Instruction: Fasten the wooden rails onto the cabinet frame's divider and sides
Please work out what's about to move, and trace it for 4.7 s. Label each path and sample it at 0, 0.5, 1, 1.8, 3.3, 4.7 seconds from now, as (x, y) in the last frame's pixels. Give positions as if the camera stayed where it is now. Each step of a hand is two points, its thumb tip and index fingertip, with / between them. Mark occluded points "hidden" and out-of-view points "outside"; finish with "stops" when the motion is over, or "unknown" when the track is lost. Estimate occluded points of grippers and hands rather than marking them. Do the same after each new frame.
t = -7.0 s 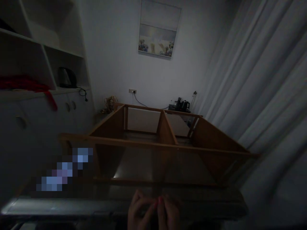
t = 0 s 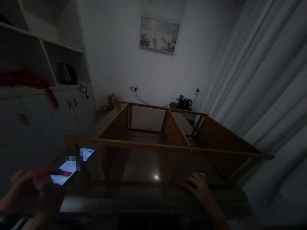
right hand: (182, 182)/(185, 184) (182, 183)/(186, 185) (181, 183)/(184, 186) (247, 209)/(241, 212) (297, 179)/(282, 177) (273, 162)/(261, 165)

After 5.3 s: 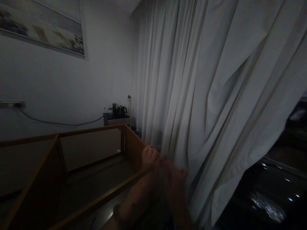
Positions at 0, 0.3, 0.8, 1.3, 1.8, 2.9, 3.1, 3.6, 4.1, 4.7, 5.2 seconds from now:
small metal hex key: hidden hidden hidden hidden hidden hidden (172, 172) (171, 169) (171, 166) (170, 165) hidden
left hand: (157, 157)/(158, 159) (156, 155)/(157, 159) (159, 156)/(157, 158) (160, 157)/(157, 159) (161, 158)/(159, 158) stops
right hand: (165, 165)/(159, 167) (162, 163)/(159, 169) (164, 162)/(155, 161) (164, 162)/(154, 161) (163, 161)/(157, 158) (178, 169)/(174, 168) (177, 176)/(171, 174) (174, 176)/(169, 170) (174, 169)/(172, 160) (175, 168)/(174, 162) (174, 169)/(170, 163)

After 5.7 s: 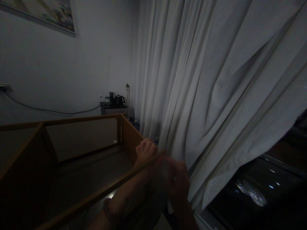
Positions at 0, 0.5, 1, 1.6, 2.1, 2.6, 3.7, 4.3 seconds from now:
right hand: (172, 167)/(166, 159) (172, 166)/(167, 160) (170, 166)/(163, 159) (169, 166)/(163, 160) (168, 168)/(165, 167) (166, 176)/(161, 161) (176, 165)/(171, 161) (173, 166)/(170, 165)

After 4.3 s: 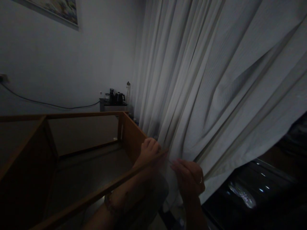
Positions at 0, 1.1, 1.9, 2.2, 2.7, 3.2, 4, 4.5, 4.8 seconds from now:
right hand: (175, 165)/(173, 163) (172, 170)/(168, 165) (178, 163)/(178, 159) (176, 165)/(177, 168) (173, 161)/(171, 171) (171, 173)/(166, 165) (181, 159)/(177, 155) (174, 166)/(170, 159) (173, 167)/(168, 171)

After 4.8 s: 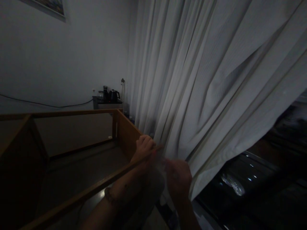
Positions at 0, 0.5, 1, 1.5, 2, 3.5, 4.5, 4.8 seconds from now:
right hand: (167, 162)/(162, 167) (167, 158)/(160, 161) (164, 169)/(160, 160) (167, 161)/(162, 163) (174, 154)/(169, 150) (168, 160)/(163, 162) (173, 160)/(164, 166) (174, 158)/(164, 163)

